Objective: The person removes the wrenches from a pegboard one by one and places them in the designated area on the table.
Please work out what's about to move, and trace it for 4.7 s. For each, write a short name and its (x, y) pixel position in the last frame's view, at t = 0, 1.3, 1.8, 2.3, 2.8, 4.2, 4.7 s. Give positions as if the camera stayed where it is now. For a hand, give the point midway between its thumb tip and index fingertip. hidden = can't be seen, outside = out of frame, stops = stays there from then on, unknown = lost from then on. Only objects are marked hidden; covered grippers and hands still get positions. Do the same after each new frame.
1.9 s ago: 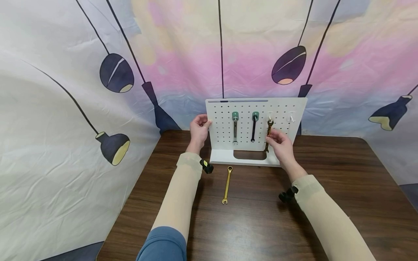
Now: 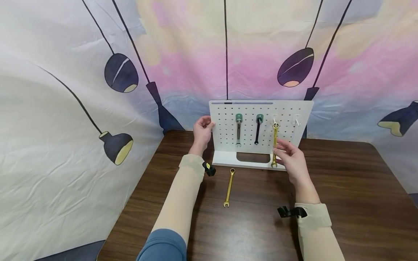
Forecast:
gold combination wrench: (275, 145) (274, 144) (274, 144) (274, 144) (274, 144) (264, 157) (260, 167)
right hand: (271, 144) (269, 143) (270, 143) (270, 142) (269, 143) (260, 156) (255, 166)

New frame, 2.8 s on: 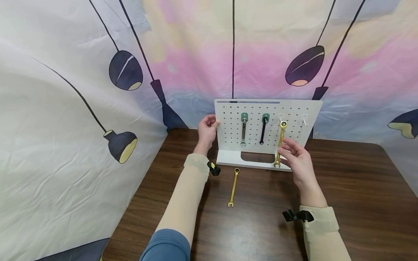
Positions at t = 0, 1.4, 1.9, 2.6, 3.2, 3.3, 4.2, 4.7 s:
gold combination wrench: (280, 144) (270, 157) (265, 167) (258, 178) (255, 184) (254, 184) (249, 188) (248, 189)
right hand: (275, 144) (266, 156) (260, 166) (253, 177) (249, 182) (249, 182) (244, 185) (242, 188)

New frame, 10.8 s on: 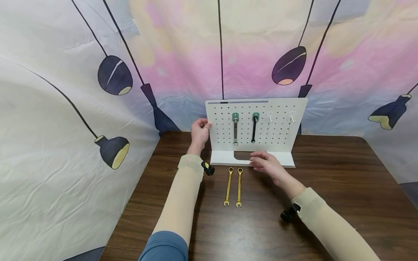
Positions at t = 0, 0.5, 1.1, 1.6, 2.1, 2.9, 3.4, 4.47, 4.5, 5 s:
purple combination wrench: (254, 130) (254, 130) (254, 130) (254, 130) (251, 130) (250, 130) (252, 133) (256, 140) stops
right hand: (247, 157) (248, 148) (252, 137) (251, 132) (250, 131) (248, 132) (247, 134) (251, 140) stops

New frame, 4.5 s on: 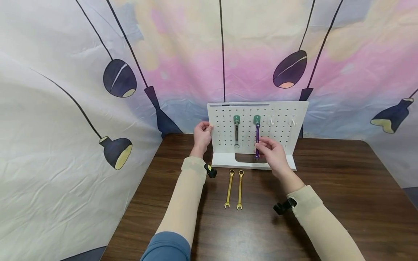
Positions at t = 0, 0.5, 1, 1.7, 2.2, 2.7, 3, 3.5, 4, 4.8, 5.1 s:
purple combination wrench: (257, 142) (258, 142) (258, 142) (259, 142) (258, 141) (258, 139) (258, 142) (258, 154) (257, 167) (251, 185) (251, 187)
right hand: (252, 142) (252, 142) (253, 142) (253, 141) (253, 140) (253, 140) (253, 142) (252, 156) (251, 169) (246, 186) (246, 188)

